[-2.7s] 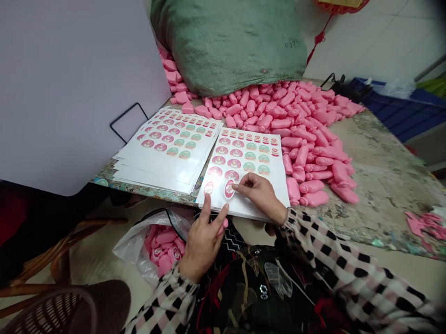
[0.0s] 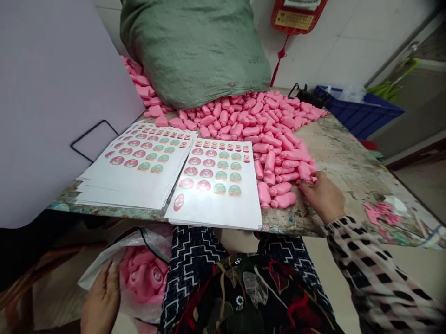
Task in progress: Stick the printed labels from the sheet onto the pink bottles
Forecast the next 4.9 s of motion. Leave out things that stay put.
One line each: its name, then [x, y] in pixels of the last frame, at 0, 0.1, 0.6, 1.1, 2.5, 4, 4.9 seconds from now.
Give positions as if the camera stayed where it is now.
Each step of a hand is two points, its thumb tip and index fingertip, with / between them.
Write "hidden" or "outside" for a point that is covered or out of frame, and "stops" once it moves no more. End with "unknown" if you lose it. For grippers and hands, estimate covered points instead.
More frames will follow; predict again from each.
pink bottle: [305, 173] [308, 173] [193, 256] [164, 237] [189, 235] [192, 232] [192, 232]
small metal blade: hidden hidden [204, 236] [226, 207] [191, 197] hidden hidden
left hand: [119, 265]/[117, 260] [121, 262]/[119, 253] [208, 262]/[209, 241] [176, 235]/[175, 218] [191, 235]/[195, 213] stops
right hand: [303, 181]/[315, 176] [305, 180]/[314, 176] [197, 241]/[199, 235] [226, 208]/[222, 197] [192, 195]/[198, 196] [193, 203]/[196, 205] [192, 204]/[194, 206]

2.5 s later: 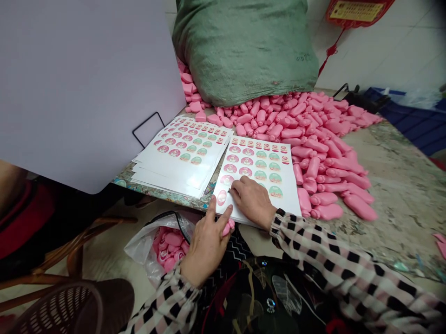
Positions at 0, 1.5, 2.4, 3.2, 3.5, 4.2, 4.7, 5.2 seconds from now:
pink bottle: [227, 227] [229, 224] [229, 225] [230, 225] [229, 225] [230, 225] [221, 224] [240, 216]
oval pink label: [222, 197] [222, 197] [222, 197] [222, 197] [221, 197] [227, 191] [238, 203] [246, 217]
left hand: [227, 227]/[231, 207] [225, 226]/[232, 207] [224, 226]/[232, 205] [224, 226]/[232, 207] [225, 225]/[232, 206] [224, 226]/[232, 207] [213, 202]/[230, 202] [235, 191]/[250, 194]
right hand: [232, 189]/[235, 191] [231, 197]/[233, 199] [230, 197]/[231, 200] [232, 193]/[234, 196] [227, 194]/[232, 198] [230, 189]/[238, 192] [243, 200]/[251, 204] [251, 213]/[257, 216]

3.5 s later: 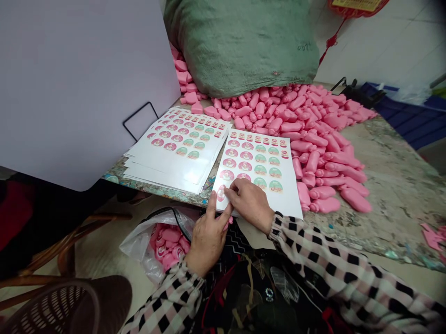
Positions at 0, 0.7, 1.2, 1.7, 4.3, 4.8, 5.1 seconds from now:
pink bottle: [230, 221] [230, 220] [223, 221] [242, 212] hidden hidden hidden
oval pink label: [222, 193] [228, 186] [241, 198] [246, 212] hidden hidden hidden
left hand: [225, 221]/[232, 201] [224, 222]/[232, 203] [215, 198]/[231, 198] [237, 187]/[252, 190] [219, 210]/[210, 212] [217, 205]/[215, 213] [223, 205]/[217, 213]
right hand: [228, 189]/[232, 193] [231, 185]/[238, 187] [246, 196]/[254, 199] [255, 209]/[261, 211] unknown

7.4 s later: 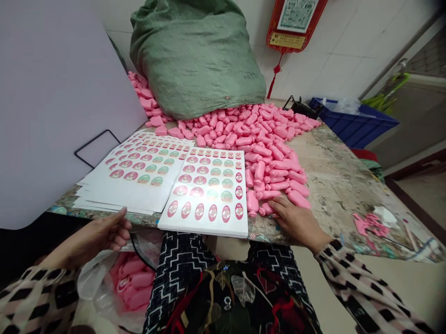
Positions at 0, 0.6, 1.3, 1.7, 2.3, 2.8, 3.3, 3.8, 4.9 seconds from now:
pink bottle: hidden [228, 227] [212, 211] [209, 207] [208, 208] [207, 208] [207, 208] [208, 208] [222, 204]
pink bottle: hidden hidden hidden hidden [220, 161] [209, 152] stops
pink bottle: hidden hidden hidden hidden hidden [248, 167] [220, 169] [202, 169] [202, 169]
pink bottle: hidden hidden hidden hidden hidden hidden [260, 181] [256, 178] [216, 165]
small metal blade: hidden hidden hidden hidden hidden hidden [233, 168] [253, 185] hidden
left hand: [129, 217]/[129, 224] [238, 213]/[243, 208] [224, 202]/[221, 199] [222, 197]/[218, 197] [218, 198]/[218, 198] [219, 200]/[218, 199] [218, 200]/[218, 200] [218, 200]/[217, 199] [232, 203]/[232, 203]
right hand: [278, 215]/[269, 206] [230, 227]/[226, 221] [258, 171]/[261, 166] [256, 175]/[259, 162] [237, 171]/[238, 161] [248, 177]/[248, 167] [232, 171]/[232, 166] [253, 182]/[257, 180] [250, 175]/[247, 178]

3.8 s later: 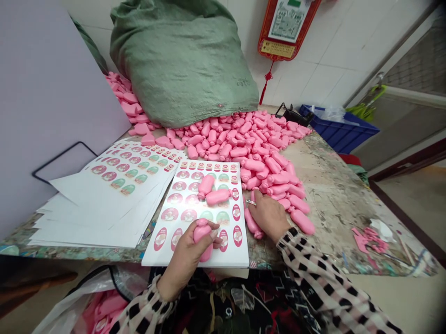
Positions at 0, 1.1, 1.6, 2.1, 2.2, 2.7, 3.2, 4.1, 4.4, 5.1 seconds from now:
pink bottle: [203, 240] [219, 233] [235, 212] stops
pink bottle: [255, 198] [207, 197] stops
small metal blade: [251, 202] hidden [241, 190] [240, 190] [240, 190] [241, 189] [241, 189] hidden hidden hidden
left hand: [215, 230]/[213, 226] [231, 234]/[230, 231] [233, 215]/[235, 213] [241, 215]/[239, 200] [241, 216]/[240, 201] [241, 219]/[240, 202] stops
right hand: [251, 200]/[254, 196] [248, 193]/[244, 194] [245, 189]/[244, 192] [244, 188]/[243, 189] [244, 188]/[243, 189] [245, 187]/[244, 190] [244, 187]/[243, 189] [243, 190]/[242, 193] stops

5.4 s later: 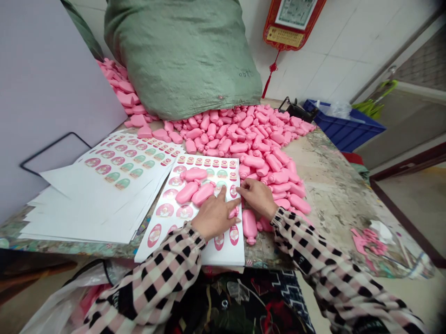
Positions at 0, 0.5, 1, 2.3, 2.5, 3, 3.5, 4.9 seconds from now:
pink bottle: [233, 212] [233, 213] [234, 213] [222, 216] [224, 218] [223, 219] [225, 221] hidden
oval pink label: [233, 191] [233, 191] [234, 190] [233, 208] [227, 216] [225, 219] [227, 221] hidden
left hand: [238, 220]/[241, 199] [239, 220]/[241, 199] [239, 220]/[241, 200] [212, 188]/[231, 197] [218, 191]/[238, 199] [218, 192]/[238, 197] [217, 196]/[237, 199] unknown
right hand: [239, 188]/[243, 192] [241, 191]/[244, 195] [240, 189]/[242, 194] [242, 206]/[247, 210] [234, 215]/[241, 217] [233, 219]/[238, 221] [233, 219]/[238, 222] [247, 229]/[248, 220]

